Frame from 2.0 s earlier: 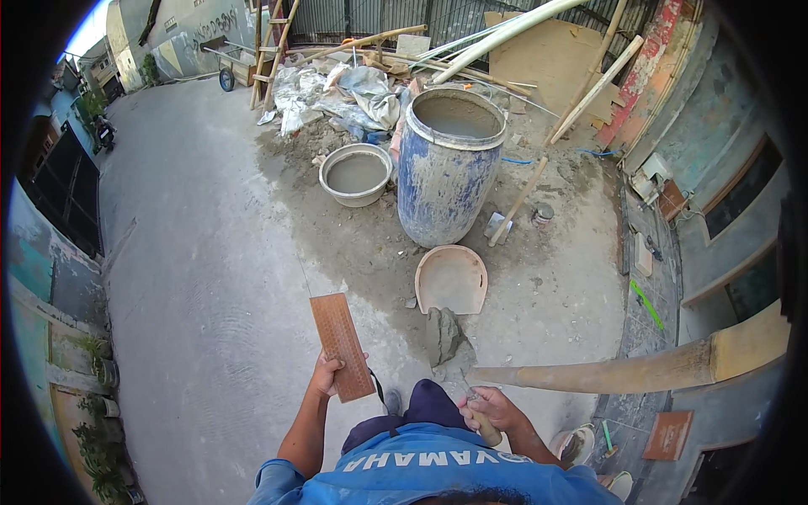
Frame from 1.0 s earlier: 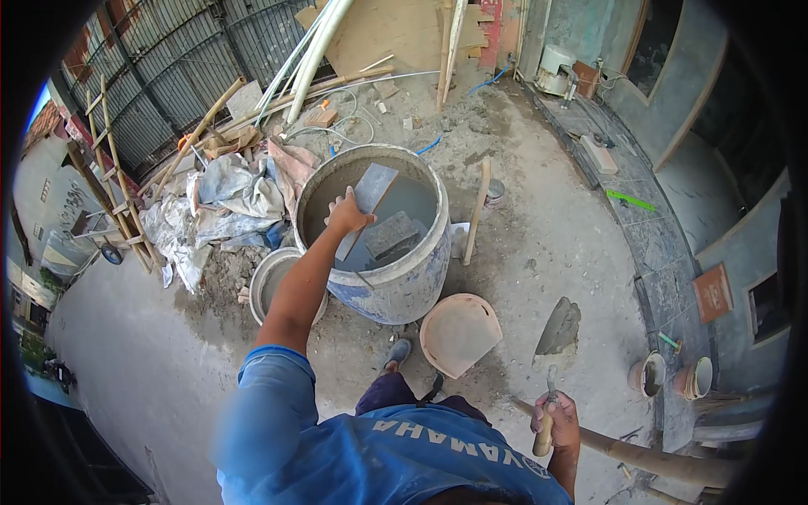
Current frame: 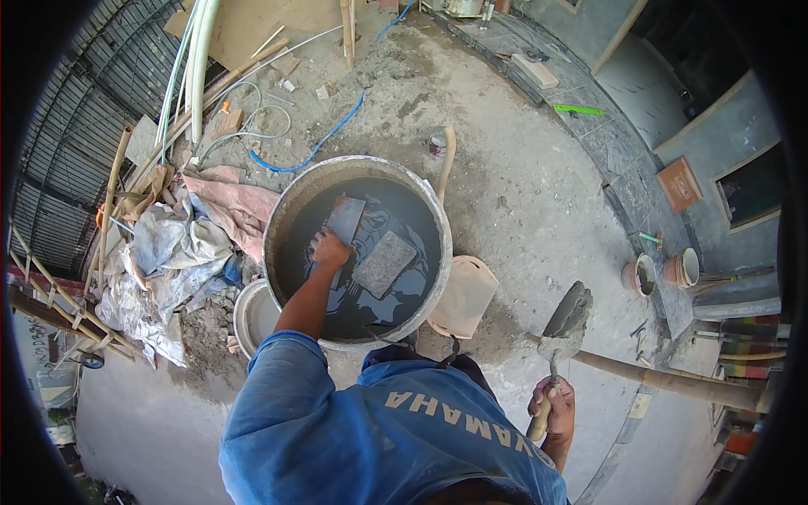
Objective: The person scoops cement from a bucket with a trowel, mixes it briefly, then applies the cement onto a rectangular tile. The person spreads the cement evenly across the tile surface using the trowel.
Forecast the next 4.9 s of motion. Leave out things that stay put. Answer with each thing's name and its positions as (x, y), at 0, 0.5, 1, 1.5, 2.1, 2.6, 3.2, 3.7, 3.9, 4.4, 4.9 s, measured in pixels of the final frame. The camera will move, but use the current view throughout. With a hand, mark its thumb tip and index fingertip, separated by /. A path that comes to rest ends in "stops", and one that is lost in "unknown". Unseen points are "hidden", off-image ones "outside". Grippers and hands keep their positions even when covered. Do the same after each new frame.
rectangular terracotta-backed tile: (337, 235) (343, 238) (349, 244) (325, 238) (371, 274) (525, 388) (626, 423) (653, 411) (675, 407) (702, 386) (707, 364)
metal trowel with wooden handle: (561, 345) (565, 355) (566, 357) (563, 356) (559, 375) (574, 462) (599, 487) (641, 466) (662, 454) (693, 429) (714, 394)
left hand: (354, 253)/(326, 228) (357, 253)/(327, 229) (359, 258)/(332, 233) (320, 220)/(342, 232) (351, 265)/(393, 259) (526, 377)/(525, 385) (631, 422)/(625, 427) (655, 409)/(655, 409) (677, 403)/(677, 403) (710, 375)/(709, 375) (713, 353)/(712, 350)
right hand: (553, 390)/(542, 389) (556, 398)/(545, 396) (556, 400)/(544, 399) (554, 401)/(543, 400) (552, 420)/(542, 418) (559, 488)/(553, 485) (585, 499)/(581, 495) (631, 476)/(627, 473) (650, 466)/(647, 463) (684, 444)/(681, 441) (706, 409)/(702, 406)

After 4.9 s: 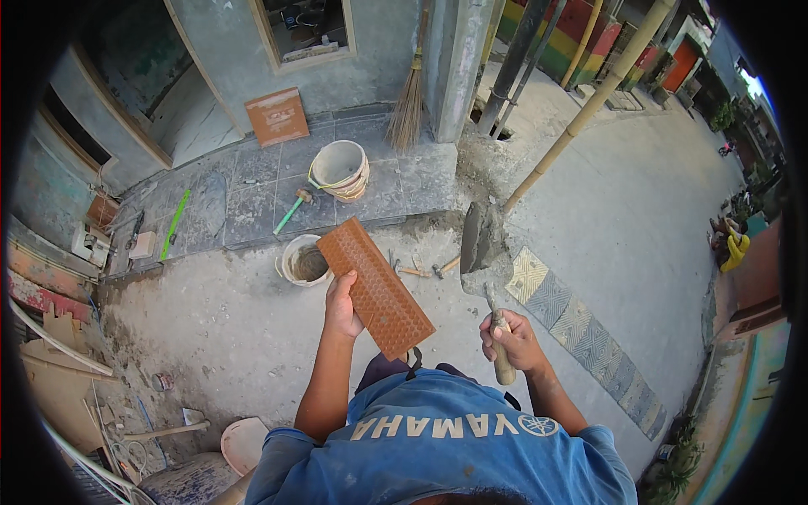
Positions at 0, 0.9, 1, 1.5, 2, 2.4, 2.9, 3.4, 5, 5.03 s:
rectangular terracotta-backed tile: (375, 288) (381, 217) (374, 219) (355, 195) (379, 185) (413, 203) (421, 209) (445, 232) (443, 213) (444, 213)
metal trowel with wooden handle: (486, 271) (478, 191) (483, 182) (489, 170) (506, 166) (495, 161) (487, 169) (483, 150) (468, 215) (468, 215)
left hand: (350, 270)/(359, 256) (350, 212)/(354, 201) (350, 220)/(348, 205) (329, 205)/(326, 180) (350, 190)/(352, 170) (372, 207)/(383, 187) (371, 217)/(384, 192) (413, 187)/(437, 209) (427, 174)/(443, 174) (427, 175)/(443, 175)
right hand: (492, 330)/(484, 330) (482, 256)/(476, 248) (486, 245)/(480, 238) (492, 222)/(488, 219) (502, 217)/(498, 215) (485, 206)/(484, 207) (471, 221)/(475, 212) (485, 206)/(484, 197) (477, 234)/(473, 214) (477, 235)/(473, 215)

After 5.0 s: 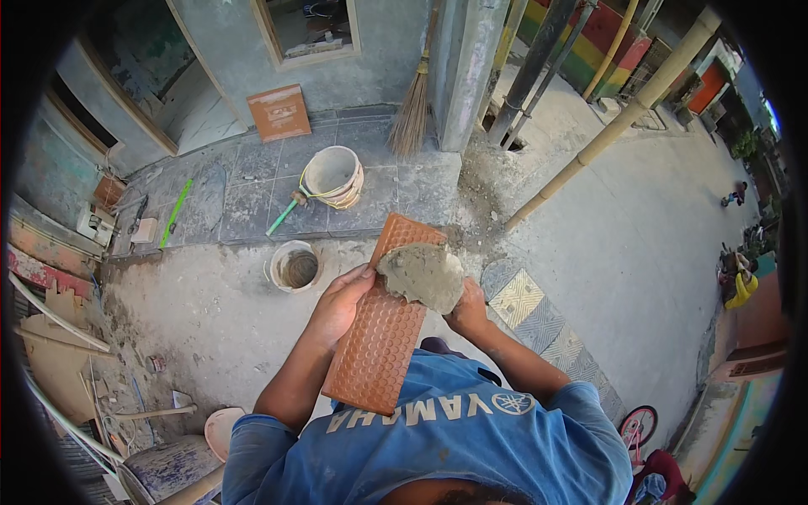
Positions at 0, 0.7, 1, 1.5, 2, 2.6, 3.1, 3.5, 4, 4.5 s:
rectangular terracotta-backed tile: (384, 313) (380, 312) (371, 309) (348, 282) (347, 286) (339, 288) (347, 296) (352, 293) (341, 288) (352, 297)
metal trowel with wooden handle: (436, 282) (445, 304) (506, 298) (461, 232) (429, 223) (429, 208) (443, 216) (439, 230) (448, 295) (409, 256)
left hand: (370, 269)/(393, 263) (362, 272)/(384, 265) (343, 277)/(369, 266) (309, 250)/(367, 249) (306, 259)/(367, 257) (301, 263)/(359, 256) (312, 280)/(367, 272) (314, 274)/(363, 267) (305, 284)/(337, 268) (301, 287)/(357, 262)
right hand: (443, 303)/(440, 283) (452, 328)/(454, 311) (493, 327)/(494, 313) (519, 270)/(535, 252) (482, 239)/(501, 229) (480, 217)/(491, 203) (488, 223)/(495, 209) (477, 247)/(483, 257) (485, 299)/(491, 302) (446, 257)/(463, 269)

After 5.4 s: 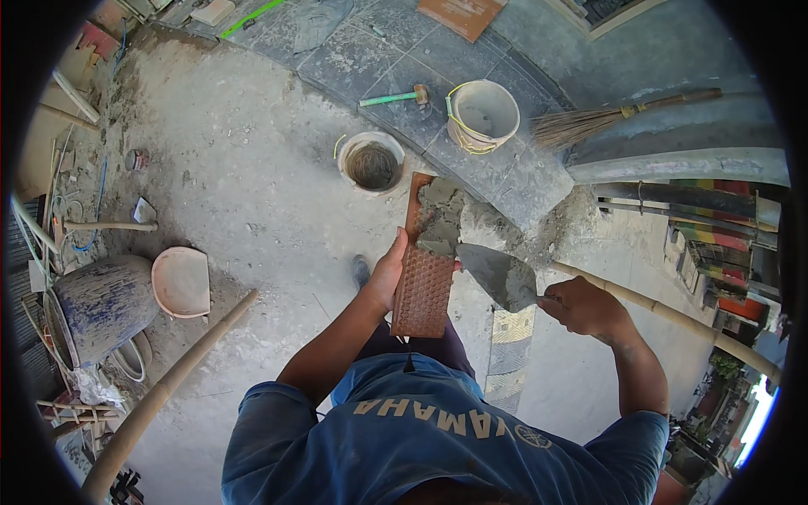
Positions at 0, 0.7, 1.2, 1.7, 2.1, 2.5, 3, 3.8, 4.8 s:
rectangular terracotta-backed tile: (428, 256) (335, 206) (335, 177) (336, 174) (344, 166) (346, 158) (336, 168) (352, 170) (355, 172)
metal trowel with wooden handle: (511, 284) (396, 162) (381, 169) (377, 177) (388, 169) (387, 179) (392, 160) (382, 178) (384, 180)
left hand: (395, 225)/(444, 236) (314, 198)/(340, 192) (319, 171)/(342, 171) (321, 167)/(343, 167) (323, 158)/(341, 155) (327, 148)/(344, 146) (321, 158)/(335, 160) (337, 159)/(349, 164) (339, 161)/(351, 166)
right hand: (543, 302)/(553, 307) (410, 173)/(411, 173) (392, 180)/(391, 179) (394, 183)/(400, 184) (393, 180)/(391, 170) (397, 180)/(393, 168) (408, 170)/(410, 169) (386, 185)/(394, 189) (384, 192)/(389, 196)

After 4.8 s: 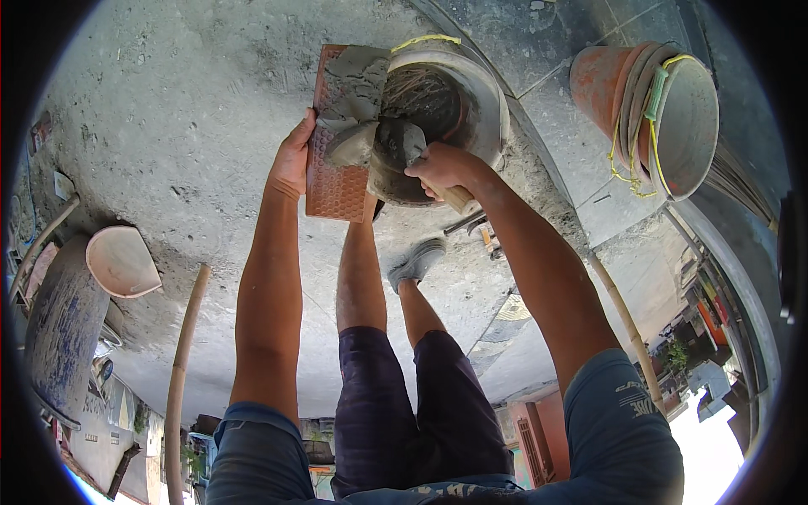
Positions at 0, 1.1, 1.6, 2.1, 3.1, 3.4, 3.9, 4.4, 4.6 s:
rectangular terracotta-backed tile: (345, 134) (396, 219) (402, 193) (393, 220) (361, 188) (250, 146) (326, 127) stops
metal trowel with wooden handle: (410, 146) (453, 234) (466, 299) (448, 274) (446, 236) (469, 154) (443, 132) (405, 143) (406, 140)
left hand: (304, 110)/(337, 110) (318, 184)/(392, 152) (291, 177)/(374, 121) (309, 201)/(370, 164) (291, 162)/(349, 144) (184, 156)/(239, 118) (285, 112)/(317, 103) (293, 112)/(322, 106) (294, 112)/(323, 105)
right hand: (407, 178)/(417, 185) (467, 234)/(470, 212) (507, 361)/(516, 340) (493, 311)/(518, 297) (467, 233)/(464, 214) (491, 212)/(499, 197) (428, 175)/(431, 174) (404, 188)/(407, 183) (410, 177)/(414, 183)

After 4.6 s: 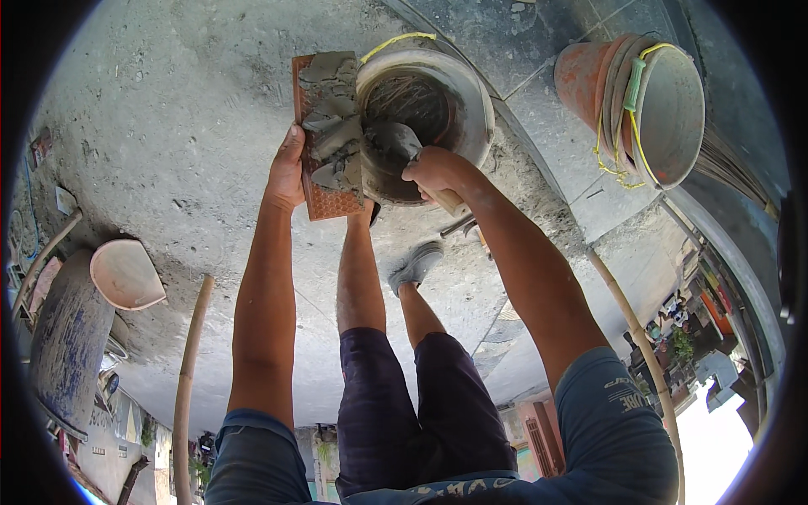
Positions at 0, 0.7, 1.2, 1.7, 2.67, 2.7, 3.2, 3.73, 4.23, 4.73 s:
rectangular terracotta-backed tile: (328, 136) (331, 137) (320, 141) (313, 154) outside hidden hidden hidden hidden hidden
metal trowel with wooden handle: (403, 146) (406, 156) (400, 176) (448, 209) (610, 477) (625, 486) hidden hidden hidden hidden
cement bucket with yellow handle: (419, 125) (416, 126) (425, 147) (465, 178) stops
left hand: (295, 125)/(322, 116) (299, 126)/(330, 116) (289, 133)/(317, 123) (261, 142)/(302, 128) unknown
right hand: (408, 182)/(412, 187) (401, 190)/(413, 201) (397, 207)/(398, 217) (455, 266)/(446, 268) (603, 475)/(623, 471) (605, 486)/(626, 482) unknown

